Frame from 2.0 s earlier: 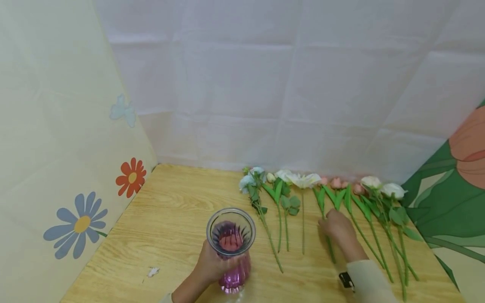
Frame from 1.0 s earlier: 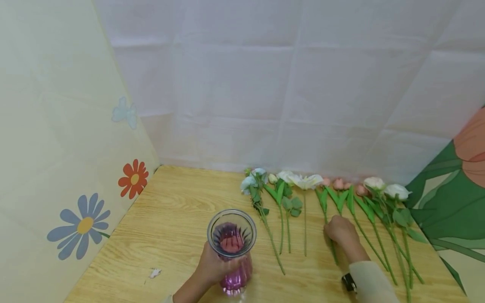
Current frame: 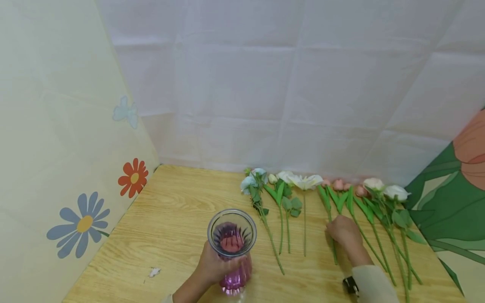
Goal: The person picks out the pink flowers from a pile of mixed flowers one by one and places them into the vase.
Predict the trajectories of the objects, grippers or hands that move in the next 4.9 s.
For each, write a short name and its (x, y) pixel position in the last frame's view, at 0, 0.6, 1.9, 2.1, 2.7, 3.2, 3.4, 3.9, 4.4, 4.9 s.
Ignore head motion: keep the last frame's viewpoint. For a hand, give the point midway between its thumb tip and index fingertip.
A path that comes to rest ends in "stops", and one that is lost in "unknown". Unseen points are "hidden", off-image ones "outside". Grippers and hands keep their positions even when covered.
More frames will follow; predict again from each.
pink tulip: (330, 215) (334, 213) (339, 209) (338, 207) (340, 193) (339, 184) (339, 181) (336, 175) (332, 167) (324, 159)
right hand: (342, 230) (348, 229) (350, 220) (350, 218) (348, 209) (343, 203) (340, 200) (334, 198) (328, 194) (319, 188)

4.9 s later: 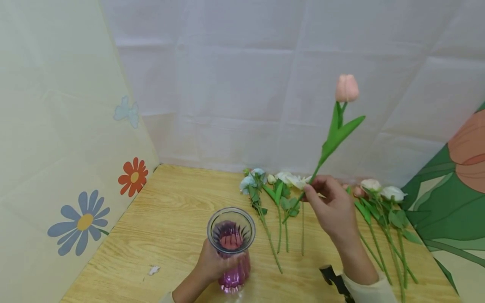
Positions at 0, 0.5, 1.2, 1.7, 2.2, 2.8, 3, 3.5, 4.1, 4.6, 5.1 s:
pink tulip: (322, 159) (314, 153) (303, 155) (286, 164) (276, 172) (262, 180) (258, 185) (249, 190) (242, 195) (241, 196) (227, 226)
right hand: (317, 187) (306, 184) (290, 189) (277, 197) (272, 204) (263, 213) (260, 216) (254, 220) (249, 223) (248, 227) (248, 230)

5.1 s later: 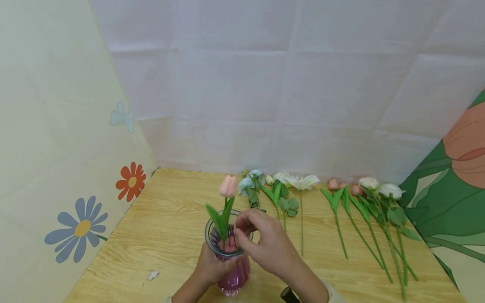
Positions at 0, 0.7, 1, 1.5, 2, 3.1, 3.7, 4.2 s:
right hand: (246, 231) (246, 232) (249, 228) (271, 217) (289, 211) (320, 215) (332, 215) (340, 215)

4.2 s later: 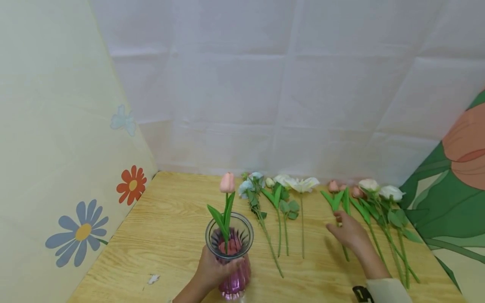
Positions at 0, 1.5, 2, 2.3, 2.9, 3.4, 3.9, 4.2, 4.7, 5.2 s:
pink tulip: (335, 210) (335, 210) (337, 214) (337, 214) (338, 213) (340, 212) (341, 210) (341, 208) (344, 206) (345, 202)

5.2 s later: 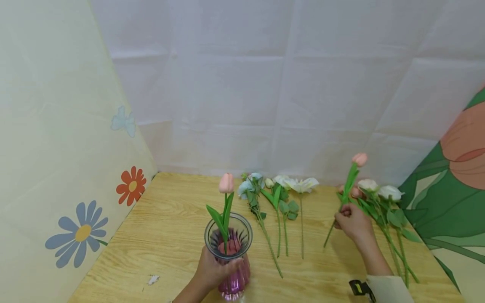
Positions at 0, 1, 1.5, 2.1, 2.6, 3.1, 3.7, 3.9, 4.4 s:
pink tulip: (343, 202) (340, 193) (339, 190) (338, 188) (337, 186) (336, 184) (334, 183) (333, 182) (329, 177)
right hand: (350, 213) (342, 206) (340, 205) (336, 203) (332, 202) (327, 204) (324, 203) (323, 201) (317, 200)

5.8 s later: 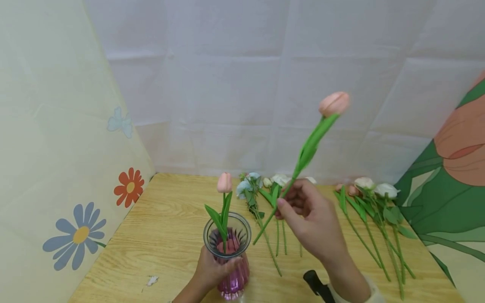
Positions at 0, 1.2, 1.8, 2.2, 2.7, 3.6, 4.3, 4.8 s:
pink tulip: (297, 172) (276, 174) (263, 181) (260, 184) (250, 192) (240, 199) stops
right hand: (289, 200) (271, 203) (263, 208) (260, 210) (252, 218) (246, 225) stops

